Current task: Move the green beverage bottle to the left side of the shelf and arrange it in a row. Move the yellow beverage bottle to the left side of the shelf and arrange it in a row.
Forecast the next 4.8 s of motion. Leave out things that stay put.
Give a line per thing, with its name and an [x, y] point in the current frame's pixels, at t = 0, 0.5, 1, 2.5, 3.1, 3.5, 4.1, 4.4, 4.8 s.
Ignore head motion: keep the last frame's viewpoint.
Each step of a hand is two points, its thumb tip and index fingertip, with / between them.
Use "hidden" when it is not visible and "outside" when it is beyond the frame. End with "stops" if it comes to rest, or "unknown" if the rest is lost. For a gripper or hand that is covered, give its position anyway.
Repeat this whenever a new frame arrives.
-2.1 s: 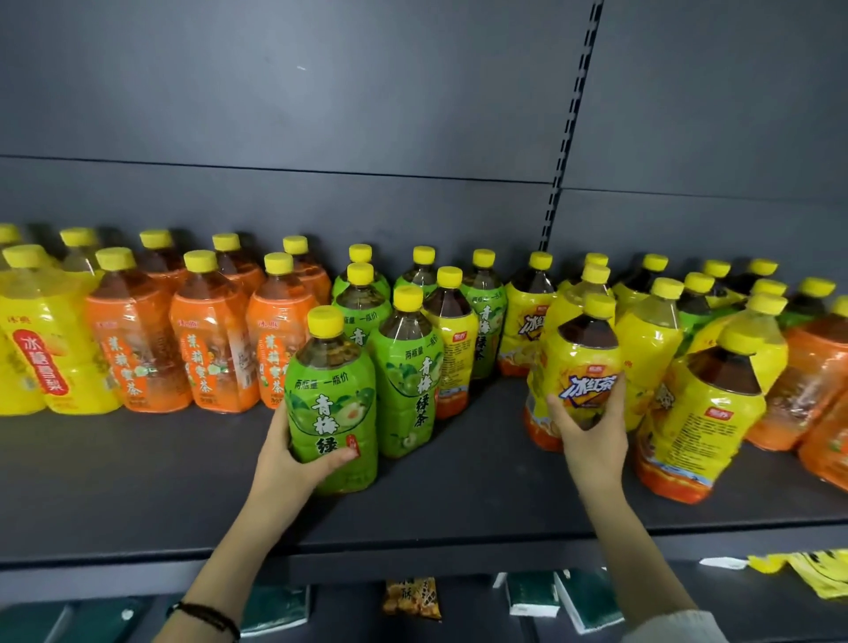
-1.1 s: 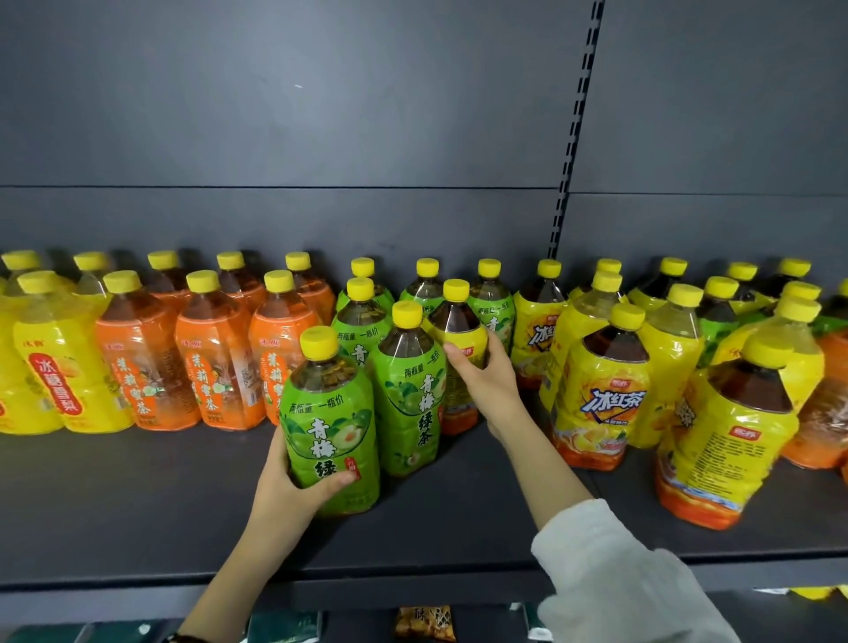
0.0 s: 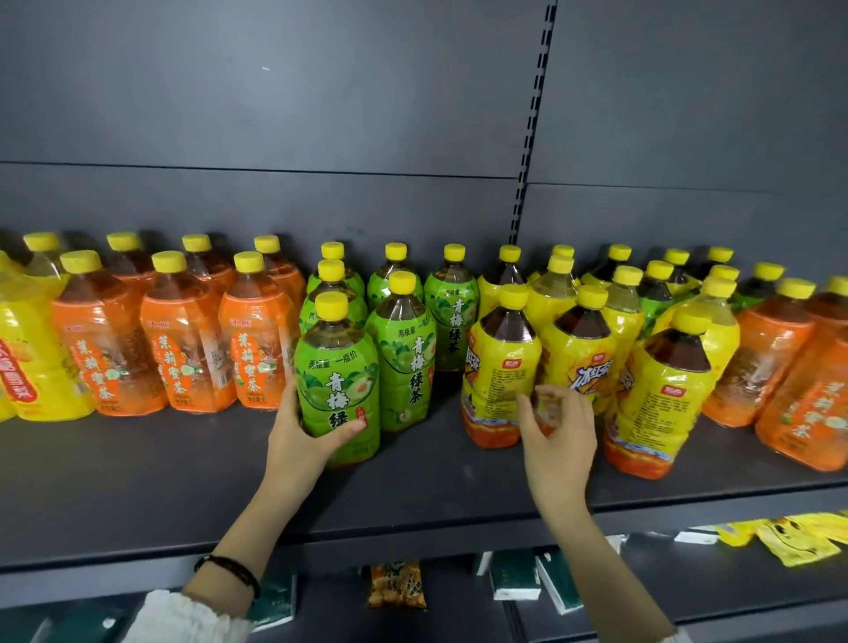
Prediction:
green plum tea bottle: [338, 383] [301, 390] [309, 380] [330, 373] stops
green plum tea bottle: [401, 354] [398, 350] [403, 331] [409, 321] stops
yellow-label iced tea bottle: [500, 370] [500, 370] [500, 370] [468, 391] [486, 385] [492, 388] [477, 384] [487, 376] [502, 374]
yellow-label iced tea bottle: [660, 395] [660, 395] [660, 395] [660, 395] [661, 391] [602, 390] [564, 367] stops
yellow pear drink bottle: [705, 325] [705, 325] [705, 325] [705, 325] [705, 325] [705, 325] [705, 325] [697, 355] [690, 397]
left hand: [366, 425]/[314, 369] [328, 430]/[282, 379] [338, 416]/[289, 364] [430, 434]/[387, 380] [483, 413]/[453, 385] [485, 416]/[457, 393] [473, 409]/[418, 391] [479, 395]/[430, 378] [491, 421]/[434, 409]
right hand: [520, 399]/[536, 388] [385, 377]/[437, 337] [394, 367]/[436, 331] [480, 417]/[507, 389] [646, 408]/[682, 362] [586, 412]/[618, 354] [638, 389]/[673, 371] [663, 374]/[713, 353] [682, 444]/[679, 390]

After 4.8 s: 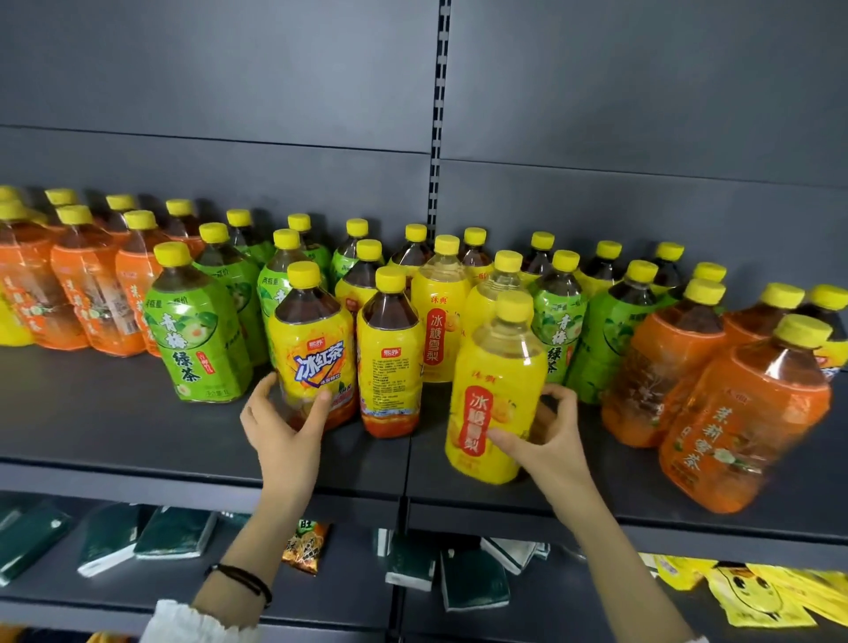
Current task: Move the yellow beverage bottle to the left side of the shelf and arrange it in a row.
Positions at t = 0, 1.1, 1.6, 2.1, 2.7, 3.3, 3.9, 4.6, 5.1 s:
yellow pear drink bottle: [496, 391] [441, 401] [443, 398] [448, 402] [159, 397] outside outside outside outside
yellow pear drink bottle: [490, 294] [496, 332] [519, 356] [547, 407] [210, 392] outside outside outside outside
left hand: [326, 393]/[278, 374] [452, 454]/[416, 411] [457, 461]/[417, 404] [466, 445]/[424, 380] [137, 433]/[112, 386] outside outside outside outside
right hand: [484, 441]/[527, 388] [483, 353]/[516, 345] [507, 377]/[550, 342] [530, 433]/[565, 386] [198, 436]/[273, 351] outside/[27, 318] outside outside outside

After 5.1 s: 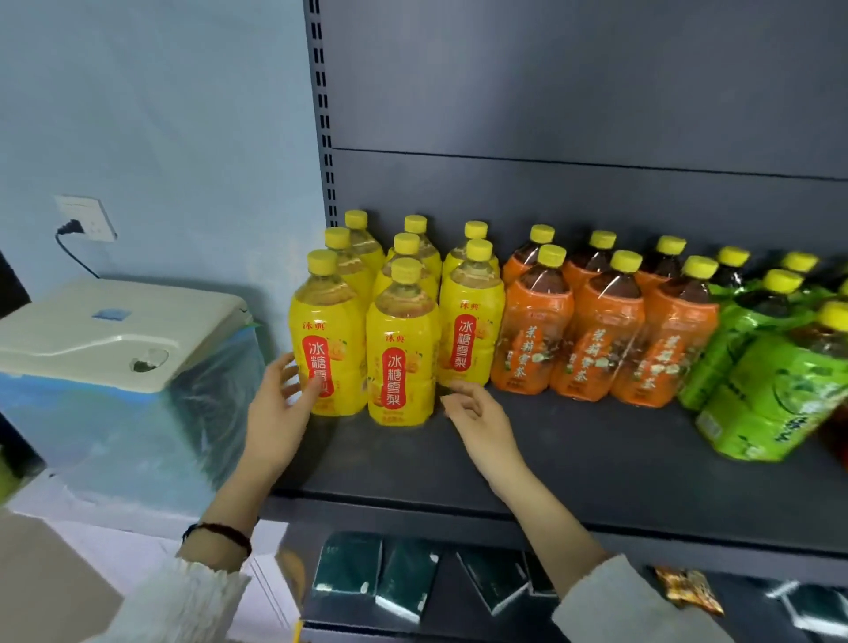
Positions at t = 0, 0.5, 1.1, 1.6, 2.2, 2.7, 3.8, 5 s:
yellow pear drink bottle: outside outside outside outside outside outside outside [517, 368]
left hand: [324, 375]/[303, 353] [582, 456]/[576, 465] outside outside outside outside outside [585, 427]/[524, 395]
right hand: [443, 396]/[443, 381] [728, 472]/[718, 456] outside outside outside outside outside [844, 396]/[826, 360]

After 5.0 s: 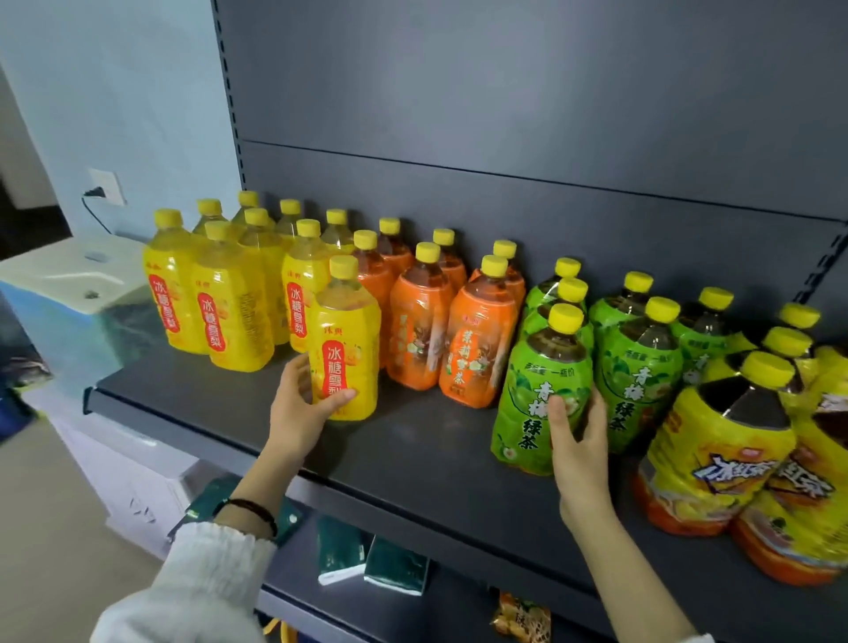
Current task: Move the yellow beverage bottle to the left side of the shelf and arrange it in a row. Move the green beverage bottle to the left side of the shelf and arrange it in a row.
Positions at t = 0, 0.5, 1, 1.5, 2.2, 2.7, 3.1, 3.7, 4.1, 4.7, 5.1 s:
yellow-label iced tea bottle: [755, 365] [755, 365] [755, 365] [755, 365] [755, 365] [755, 365] [755, 365] [755, 365] [753, 411] [812, 438] outside
yellow-label iced tea bottle: [716, 451] [716, 451] [716, 451] [716, 451] [716, 451] [712, 446] [705, 451] [722, 454] [714, 457] [704, 452] [791, 474]
yellow-label iced tea bottle: [806, 497] [806, 497] [806, 497] [806, 497] [839, 490] outside outside outside outside stops
yellow pear drink bottle: [344, 342] [324, 324] [290, 313] [284, 316] stops
left hand: [353, 394]/[315, 358] [355, 362]/[285, 318] [323, 351]/[253, 319] [440, 393]/[414, 368] [547, 427]/[506, 368] [769, 489]/[654, 399] [769, 489]/[678, 420] [787, 496]/[685, 424] [771, 497]/[683, 424] [774, 500]/[656, 419] outside/[745, 442]
right hand: [555, 398]/[585, 370] [542, 389]/[572, 366] [540, 396]/[570, 365] [542, 397]/[567, 373] [780, 491]/outside outside outside outside [750, 436]/[774, 408] [829, 459]/outside outside

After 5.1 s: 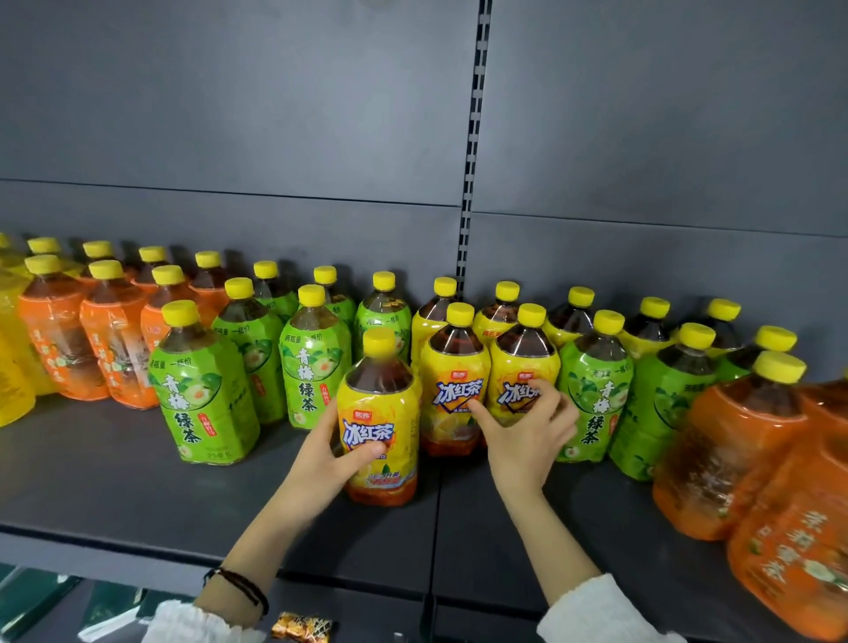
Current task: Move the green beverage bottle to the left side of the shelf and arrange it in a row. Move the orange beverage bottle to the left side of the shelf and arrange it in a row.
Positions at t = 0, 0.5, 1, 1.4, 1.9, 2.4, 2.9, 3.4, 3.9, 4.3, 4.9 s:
yellow-label iced tea bottle: [379, 419] [438, 424] [449, 411] stops
green plum tea bottle: [594, 388] [594, 388] [594, 388] [585, 390] [585, 418] [554, 466] [556, 459] [557, 458] [562, 454] [561, 453] [554, 453]
orange jasmine tea bottle: [798, 537] [798, 537] [798, 537] [798, 537] [798, 537] [798, 537] [798, 537] outside outside outside outside
orange jasmine tea bottle: [727, 448] [727, 448] [727, 448] [727, 448] [727, 448] [727, 448] [727, 448] [727, 448] [727, 448] [726, 445] [808, 489]
left hand: [392, 447]/[370, 400] [451, 452]/[421, 400] [462, 433]/[428, 385] [470, 432]/[438, 388] [474, 434]/[432, 393] [593, 535]/[531, 440] [595, 530]/[539, 441] [598, 531]/[544, 438] [604, 524]/[550, 437] [610, 515]/[548, 437] [586, 517]/[549, 443]
right hand: [467, 402]/[529, 385] [505, 415]/[546, 394] [581, 424]/[636, 401] [582, 396]/[627, 395] [586, 427]/[627, 403] [574, 491]/[582, 441] [774, 560]/outside [843, 562]/outside outside [676, 476]/[784, 466] [741, 507]/outside

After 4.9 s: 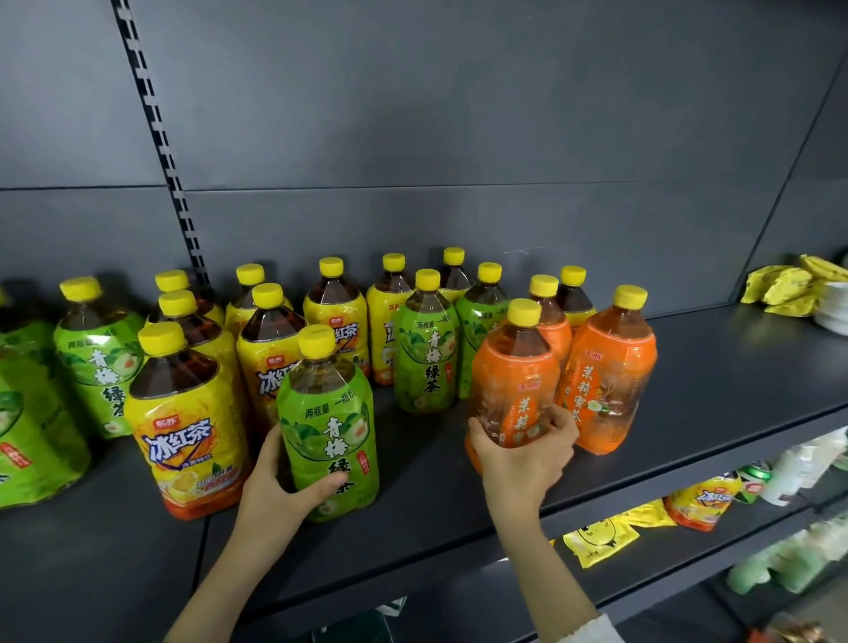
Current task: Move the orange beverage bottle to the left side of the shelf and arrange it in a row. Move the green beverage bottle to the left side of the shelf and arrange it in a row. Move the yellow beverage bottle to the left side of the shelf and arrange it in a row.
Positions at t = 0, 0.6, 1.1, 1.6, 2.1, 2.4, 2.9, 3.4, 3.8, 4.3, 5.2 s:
green plum tea bottle: [329, 426] [328, 419] [337, 402] [337, 403] [294, 451] [131, 514] outside outside outside stops
green plum tea bottle: [427, 345] [427, 345] [426, 342] [415, 349] [392, 397] [313, 436] [109, 527] outside outside [41, 406] [15, 415]
orange jasmine tea bottle: [513, 387] [551, 359] stops
left hand: [350, 477]/[308, 419] [352, 471]/[308, 409] [360, 447]/[311, 395] [365, 447]/[313, 390] [313, 510]/[262, 433] [141, 595]/[86, 497] outside outside outside outside outside
right hand: [471, 419]/[548, 403] [510, 399]/[584, 379] [430, 374]/[463, 349] [402, 364]/[446, 349] [384, 414]/[433, 367] [312, 454]/[372, 391] [120, 562]/[237, 449] outside/[95, 466] outside/[92, 430] [62, 413]/[147, 366] [32, 438]/[135, 399]

